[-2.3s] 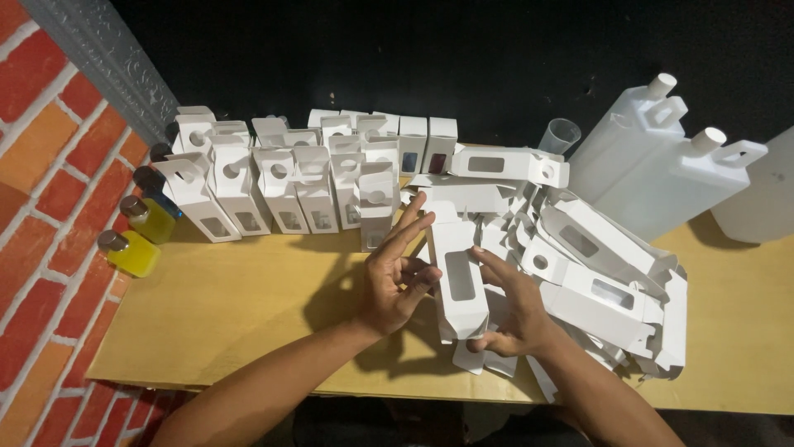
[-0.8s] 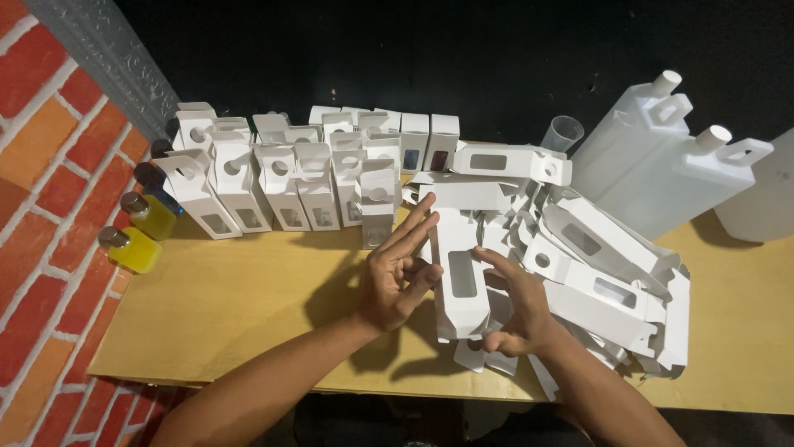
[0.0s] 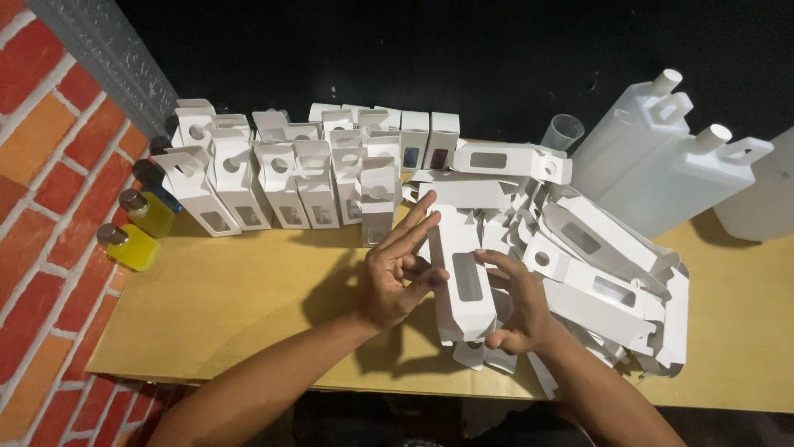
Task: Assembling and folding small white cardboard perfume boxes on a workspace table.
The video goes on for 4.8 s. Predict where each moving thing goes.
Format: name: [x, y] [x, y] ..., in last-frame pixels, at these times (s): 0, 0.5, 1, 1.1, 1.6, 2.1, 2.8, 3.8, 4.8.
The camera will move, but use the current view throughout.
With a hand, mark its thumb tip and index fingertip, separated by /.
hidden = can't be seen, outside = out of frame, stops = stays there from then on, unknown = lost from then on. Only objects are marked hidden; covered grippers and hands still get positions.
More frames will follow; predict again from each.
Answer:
white cardboard perfume box with window: [463, 276] [463, 278] [462, 278] [463, 280] [472, 297] [473, 296] [476, 283] stops
left hand: [447, 277]/[437, 220] [446, 274]/[442, 225] [447, 270]/[451, 230] [447, 273]/[452, 231] [459, 297]/[467, 241] [458, 300]/[469, 240] [456, 284]/[463, 242] stops
right hand: [500, 355]/[489, 252] [509, 361]/[488, 262] [508, 368]/[486, 269] [510, 365]/[486, 269] [503, 356]/[483, 284] [504, 353]/[497, 270] [486, 346]/[485, 270] [496, 334]/[494, 259] [493, 336]/[495, 258]

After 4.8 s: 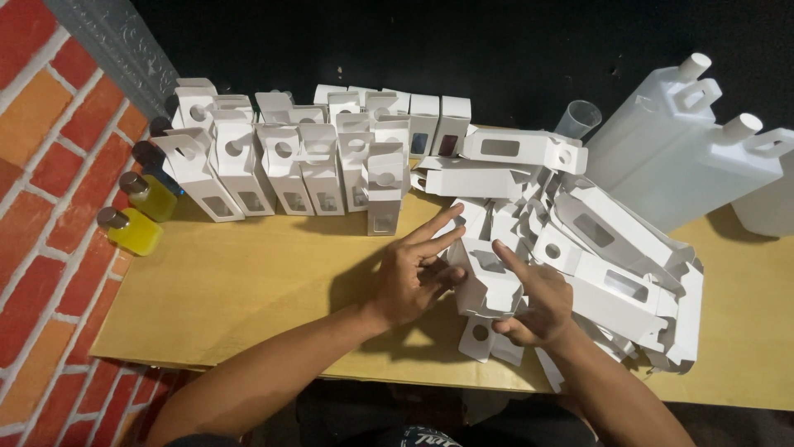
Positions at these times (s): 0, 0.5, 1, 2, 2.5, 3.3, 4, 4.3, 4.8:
white cardboard perfume box with window: [485, 273] [480, 261] [493, 241] [493, 265] [494, 265] [465, 239] [461, 259] [486, 238] [528, 248]
left hand: [468, 275]/[465, 231] [448, 280]/[472, 235] [463, 290]/[474, 220] [461, 267]/[472, 244] [452, 263]/[469, 244] [471, 274]/[455, 226] [483, 286]/[464, 236] [471, 281]/[426, 197] [468, 270]/[405, 183]
right hand: [500, 329]/[505, 249] [481, 312]/[480, 264] [489, 299]/[499, 256] [478, 303]/[492, 274] [474, 327]/[490, 273] [490, 330]/[507, 283] [474, 287]/[501, 247] [498, 267]/[538, 226] [534, 292]/[597, 256]

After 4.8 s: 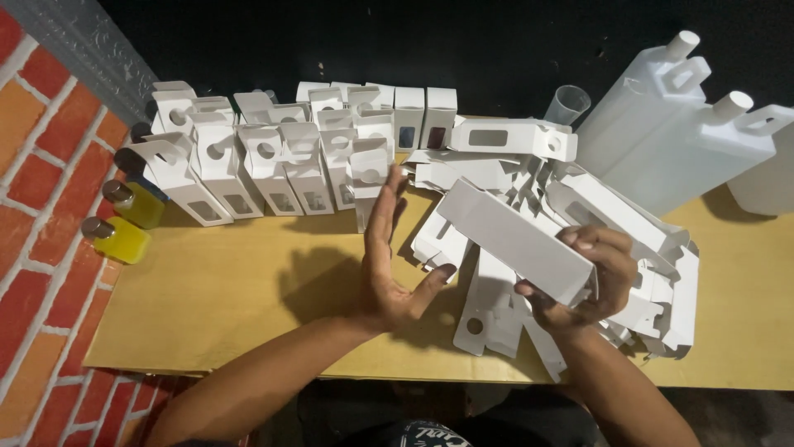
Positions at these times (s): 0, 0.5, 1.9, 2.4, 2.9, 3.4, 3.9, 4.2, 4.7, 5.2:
white cardboard perfume box with window: [515, 241] [500, 255] [488, 267] [486, 265] [483, 271] [479, 275] [473, 277] [475, 278] [479, 279] [482, 279]
left hand: [452, 267]/[383, 181] [461, 271]/[477, 256] [452, 282]/[476, 287] [450, 280]/[481, 287] [451, 283]/[453, 286] [456, 278]/[465, 267] [452, 307]/[457, 263] [444, 321]/[461, 265] [454, 275]/[470, 274] [448, 335]/[472, 274]
right hand: [523, 285]/[585, 246] [490, 291]/[524, 252] [482, 295]/[494, 285] [480, 292]/[491, 286] [486, 295]/[511, 281] [486, 304]/[512, 295] [475, 301]/[503, 291] [483, 303]/[510, 294] [478, 299]/[509, 298] [486, 302]/[514, 299]

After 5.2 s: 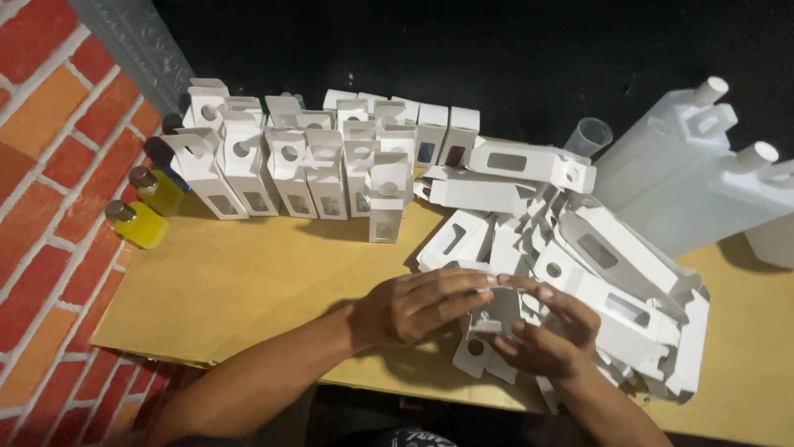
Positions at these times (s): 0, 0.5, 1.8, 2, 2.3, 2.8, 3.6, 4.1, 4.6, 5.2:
white cardboard perfume box with window: [491, 302] [491, 298] [486, 295] [485, 293] [481, 289] [482, 293] [485, 295] [484, 291] [475, 293] [475, 292]
left hand: [452, 354]/[482, 296] [470, 304]/[482, 288] [470, 300]/[481, 296] [467, 302]/[480, 299] [463, 338]/[456, 309] [465, 309]/[457, 311] [473, 308]/[472, 319] [476, 313]/[472, 320] [477, 314]/[468, 332] [475, 300]/[466, 315]
right hand: [492, 324]/[521, 325] [490, 319]/[518, 317] [508, 338]/[518, 343] [497, 339]/[520, 343] [493, 336]/[512, 338] [492, 322]/[517, 340] [492, 328]/[503, 320] [496, 330]/[537, 324] [493, 309]/[501, 306] [482, 319]/[492, 318]

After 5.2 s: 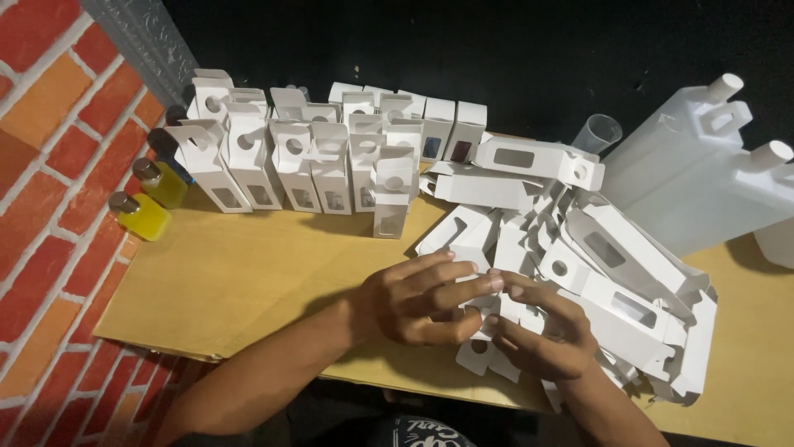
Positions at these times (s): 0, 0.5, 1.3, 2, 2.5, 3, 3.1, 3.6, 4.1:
left hand: [480, 298]/[471, 314] [479, 300]/[468, 305] [480, 303]/[477, 298] [479, 298]/[468, 305] [480, 305]/[476, 301] [468, 305]/[468, 316] [464, 305]/[460, 313] [474, 303]/[465, 313] [489, 327]/[477, 331]
right hand: [487, 317]/[498, 317] [486, 315]/[497, 315] [497, 318]/[504, 311] [495, 317]/[513, 322] [502, 317]/[507, 318] [491, 323]/[501, 310] [494, 321]/[497, 320] [490, 322]/[502, 327] [496, 320]/[509, 307]

